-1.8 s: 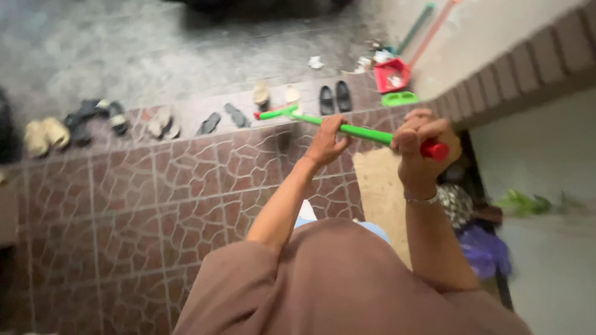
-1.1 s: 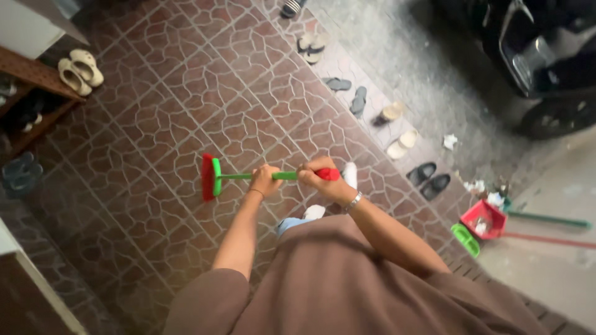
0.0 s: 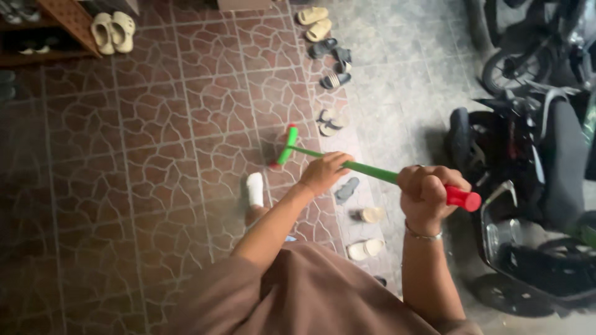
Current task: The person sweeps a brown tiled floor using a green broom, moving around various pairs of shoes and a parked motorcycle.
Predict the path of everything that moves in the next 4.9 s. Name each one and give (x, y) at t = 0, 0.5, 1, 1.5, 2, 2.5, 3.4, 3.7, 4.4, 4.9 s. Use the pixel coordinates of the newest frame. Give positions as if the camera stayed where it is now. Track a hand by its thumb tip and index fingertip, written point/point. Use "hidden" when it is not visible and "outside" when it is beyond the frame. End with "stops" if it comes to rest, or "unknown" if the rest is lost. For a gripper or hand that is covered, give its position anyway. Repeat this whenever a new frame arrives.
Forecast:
green broom with red bristles: (346, 165) (184, 96) (184, 62) outside outside outside outside outside outside (321, 24)
left hand: (349, 170)/(351, 160) (198, 116)/(195, 101) (203, 88)/(201, 72) (279, 26)/(279, 17) outside outside outside (192, 11)/(205, 20) (228, 37)/(239, 39) (315, 52)/(319, 59)
right hand: (431, 175)/(428, 193) (217, 89)/(230, 99) (217, 36)/(223, 50) outside outside outside outside outside outside outside

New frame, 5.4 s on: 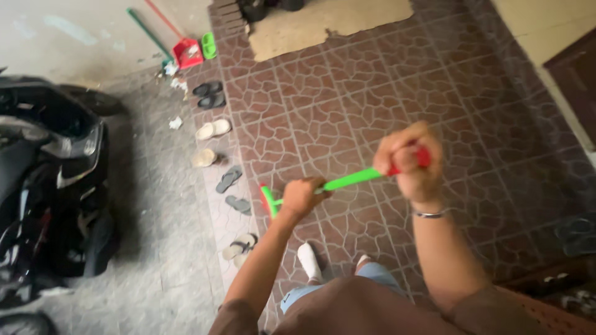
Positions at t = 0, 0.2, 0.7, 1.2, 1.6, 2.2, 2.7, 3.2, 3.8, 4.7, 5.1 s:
green broom with red bristles: (326, 187) (418, 169) (557, 149) (418, 132) (401, 81) outside outside outside outside outside outside
left hand: (330, 193)/(325, 185) (419, 179)/(411, 171) (522, 169)/(525, 159) (408, 149)/(403, 143) (391, 110)/(382, 109) outside outside outside outside outside outside
right hand: (405, 157)/(399, 149) (528, 119)/(541, 103) outside (520, 103)/(511, 96) (492, 48)/(483, 41) outside outside outside outside outside outside

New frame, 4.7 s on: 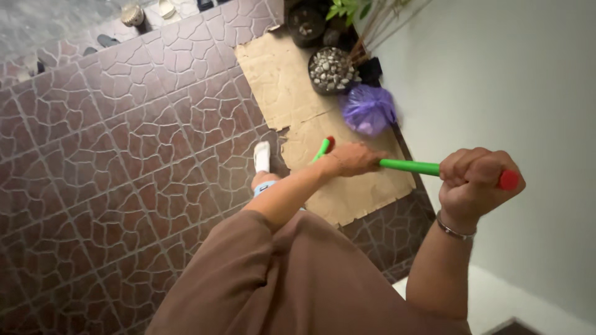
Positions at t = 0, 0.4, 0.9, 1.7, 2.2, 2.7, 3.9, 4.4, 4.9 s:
green broom with red bristles: (383, 163) (315, 51) outside outside outside outside outside outside outside
left hand: (378, 169)/(384, 160) (320, 75)/(322, 71) (243, 11)/outside outside outside outside outside outside outside
right hand: (495, 154)/(479, 178) (385, 7)/(381, 37) outside outside outside outside outside outside outside

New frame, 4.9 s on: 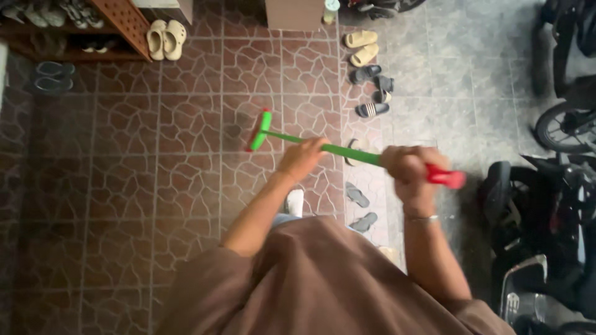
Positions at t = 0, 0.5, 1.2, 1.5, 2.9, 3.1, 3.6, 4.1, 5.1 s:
green broom with red bristles: (327, 147) (271, 117) (396, 29) outside outside outside (231, 66) (335, 101) (38, 40)
left hand: (323, 153)/(326, 144) (273, 132)/(274, 121) (393, 72)/(395, 64) (387, 24)/(388, 18) (397, 9)/(406, 3) (343, 55)/(354, 56) (218, 96)/(225, 104) (327, 126)/(334, 131) (81, 74)/(64, 74)
right hand: (407, 156)/(409, 175) (303, 114)/(306, 121) (392, 0)/(394, 6) outside outside outside (254, 13)/(240, 15) (322, 48)/(310, 52) outside

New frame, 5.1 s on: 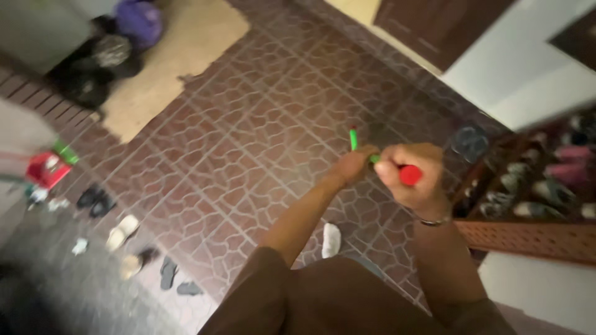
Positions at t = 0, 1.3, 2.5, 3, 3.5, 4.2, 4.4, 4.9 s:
green broom with red bristles: (373, 159) (243, 85) outside (200, 5) outside outside outside outside
left hand: (372, 165)/(379, 155) (251, 105)/(249, 101) outside (211, 30)/(211, 33) outside outside outside outside
right hand: (381, 161)/(387, 167) (283, 26)/(285, 43) outside outside outside outside outside outside

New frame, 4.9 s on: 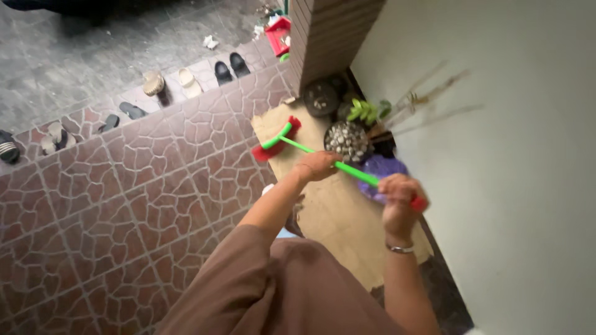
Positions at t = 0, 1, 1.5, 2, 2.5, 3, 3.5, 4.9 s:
green broom with red bristles: (338, 165) (131, 108) (150, 105) (120, 0) outside outside outside outside
left hand: (337, 171)/(339, 164) (164, 129)/(154, 120) (174, 130)/(166, 118) (162, 24)/(153, 22) (30, 14)/(24, 17) outside outside outside
right hand: (403, 182)/(398, 193) outside/(148, 14) outside/(142, 13) outside outside outside outside outside

